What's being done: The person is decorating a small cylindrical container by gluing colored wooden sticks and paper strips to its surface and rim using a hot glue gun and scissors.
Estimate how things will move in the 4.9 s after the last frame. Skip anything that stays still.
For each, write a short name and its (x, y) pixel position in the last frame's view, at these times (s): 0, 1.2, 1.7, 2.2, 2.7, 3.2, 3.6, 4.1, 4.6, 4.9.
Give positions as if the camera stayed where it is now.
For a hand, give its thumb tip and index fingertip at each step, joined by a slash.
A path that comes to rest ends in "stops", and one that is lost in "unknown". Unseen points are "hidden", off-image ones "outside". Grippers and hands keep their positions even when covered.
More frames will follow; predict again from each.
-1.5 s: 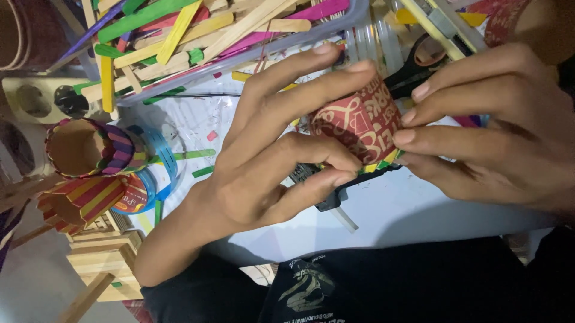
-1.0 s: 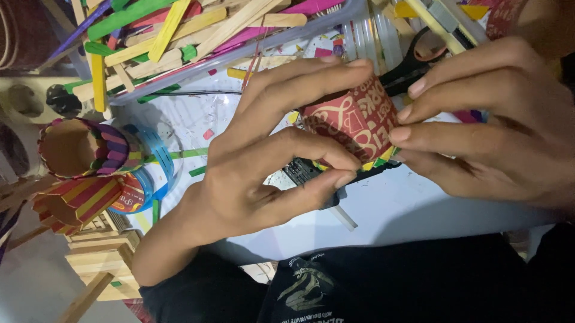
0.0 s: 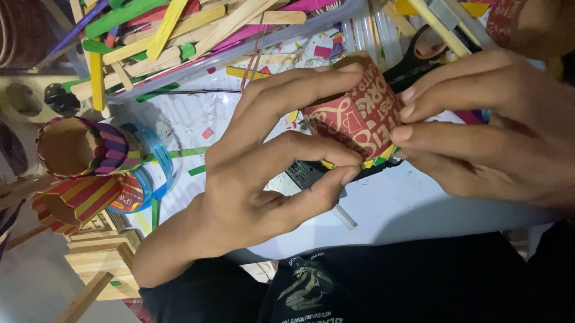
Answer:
red printed paper cup with green and yellow trim: (356, 115) (358, 115) (362, 101) (364, 113) (367, 111) (367, 110) (368, 111) (370, 105) (377, 82) (386, 71)
right hand: (398, 158)/(395, 133) (404, 159)/(403, 135) (410, 140)/(424, 117) (412, 146)/(428, 128) (413, 159)/(419, 136) (412, 160)/(417, 137) (411, 154)/(419, 135) (410, 142)/(425, 120) (416, 121)/(441, 93) (429, 102)/(452, 80)

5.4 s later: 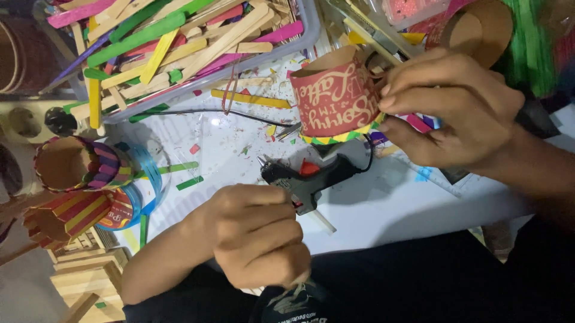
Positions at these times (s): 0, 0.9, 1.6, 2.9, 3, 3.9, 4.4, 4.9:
red printed paper cup with green and yellow trim: (335, 97) (356, 101) (330, 131) (336, 111) (338, 106) (333, 122) (329, 120) (319, 118)
left hand: (312, 251)/(284, 253) (318, 230)/(287, 229) (298, 190)/(300, 147) (302, 152)/(296, 149) (303, 148)/(296, 146) (338, 179)/(320, 113) (293, 142)/(295, 113) (302, 149)/(305, 107)
right hand: (379, 126)/(389, 102) (403, 122)/(419, 95) (375, 146)/(385, 112) (364, 142)/(380, 131) (366, 146)/(376, 137) (346, 149)/(368, 115) (363, 152)/(376, 93) (355, 138)/(359, 127)

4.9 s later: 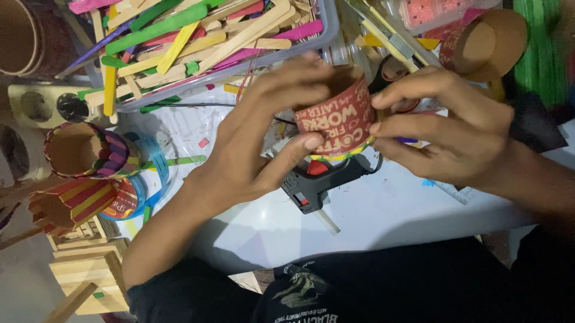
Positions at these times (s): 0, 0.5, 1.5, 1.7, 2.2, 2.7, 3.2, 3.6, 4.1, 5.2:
left hand: (318, 143)/(324, 102) (341, 159)/(326, 148) (348, 167)/(339, 147) (344, 162)/(337, 153) (351, 166)/(340, 150) (348, 161)/(340, 151) (354, 169)/(333, 156) (346, 161)/(333, 146) (350, 162)/(327, 138) (340, 171)/(340, 157)
right hand: (369, 136)/(373, 125) (371, 139)/(382, 130) (367, 143)/(374, 136) (365, 145)/(371, 138) (365, 142)/(370, 137) (364, 145)/(372, 139) (367, 148)/(381, 143) (369, 144)/(381, 137) (364, 143)/(378, 136) (362, 146)/(376, 131)

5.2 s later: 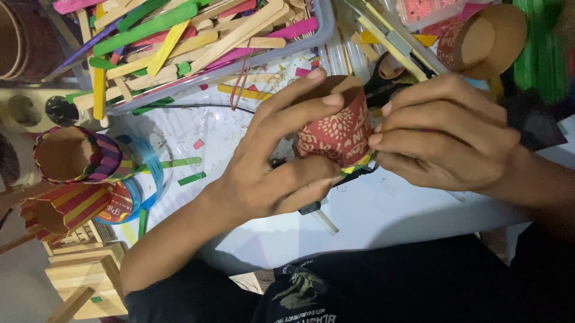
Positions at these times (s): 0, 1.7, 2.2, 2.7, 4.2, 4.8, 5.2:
red printed paper cup with green and yellow trim: (335, 124) (293, 136) (293, 136) (281, 111) (256, 89) (233, 87) (232, 87)
plain wooden craft stick: hidden (237, 26) (318, 37) (385, 46) (320, 116) (309, 108) (308, 116)
left hand: (337, 176)/(337, 161) (215, 26)/(203, 28) (275, 79)/(269, 111) (292, 140)/(269, 126) (274, 154)/(262, 100) (272, 127)/(263, 95) (280, 129)/(267, 106)
right hand: (360, 149)/(374, 133) (354, 120)/(360, 106) (314, 72)/(314, 72) (438, 45)/(401, 11) (334, 136)/(329, 96) (319, 140)/(326, 99) (319, 147)/(324, 115)

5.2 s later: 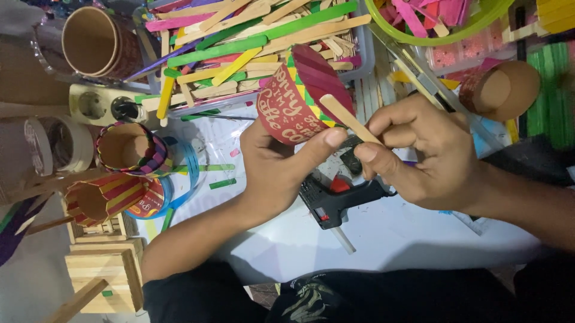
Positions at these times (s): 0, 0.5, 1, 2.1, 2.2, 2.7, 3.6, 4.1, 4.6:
red printed paper cup with green and yellow trim: (303, 95) (307, 95) (309, 99) (310, 101) (312, 100) (318, 101) (336, 137) (334, 137) (335, 142)
plain wooden craft stick: (358, 127) (356, 129) (361, 128) (362, 122) (360, 126) (379, 90) (359, 171) (358, 161) (365, 166)
left hand: (338, 134)/(328, 114) (343, 136)/(335, 119) (344, 141)/(336, 126) (343, 134)/(337, 126) (347, 134)/(337, 133) (345, 136)/(329, 129) (333, 181)/(344, 119) (336, 193)/(345, 100) (335, 197)/(329, 169)
right hand: (365, 155)/(370, 128) (361, 152)/(368, 133) (365, 152)/(373, 137) (363, 151)/(373, 138) (360, 154)/(373, 140) (377, 126)/(383, 122) (375, 180)/(366, 159) (384, 171)/(367, 148) (392, 165)/(372, 144)

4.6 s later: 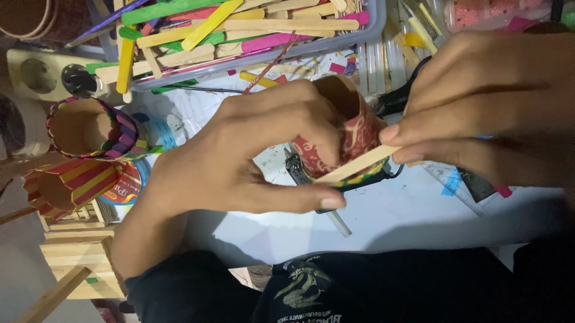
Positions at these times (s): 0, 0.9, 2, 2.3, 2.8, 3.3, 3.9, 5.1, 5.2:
red printed paper cup with green and yellow trim: (341, 133) (356, 138) (344, 132) (345, 136) (345, 139) (349, 141) (325, 73) (357, 85) (353, 88)
plain wooden craft stick: (373, 156) (389, 159) (377, 166) (378, 164) (385, 168) (393, 164) (375, 93) (440, 165) (431, 173)
left hand: (340, 203)/(333, 167) (331, 190)/(337, 178) (318, 226)/(331, 144) (322, 222)/(327, 148) (319, 231)/(332, 156) (322, 226)/(339, 151) (330, 119)/(286, 28) (355, 149)/(336, 129) (356, 146)/(339, 128)
right hand: (406, 155)/(384, 129) (409, 164)/(398, 138) (411, 162)/(405, 137) (417, 149)/(407, 136) (429, 146)/(413, 137) (440, 147)/(414, 140) (414, 102)/(411, 74) (403, 141)/(404, 115) (400, 143)/(398, 117)

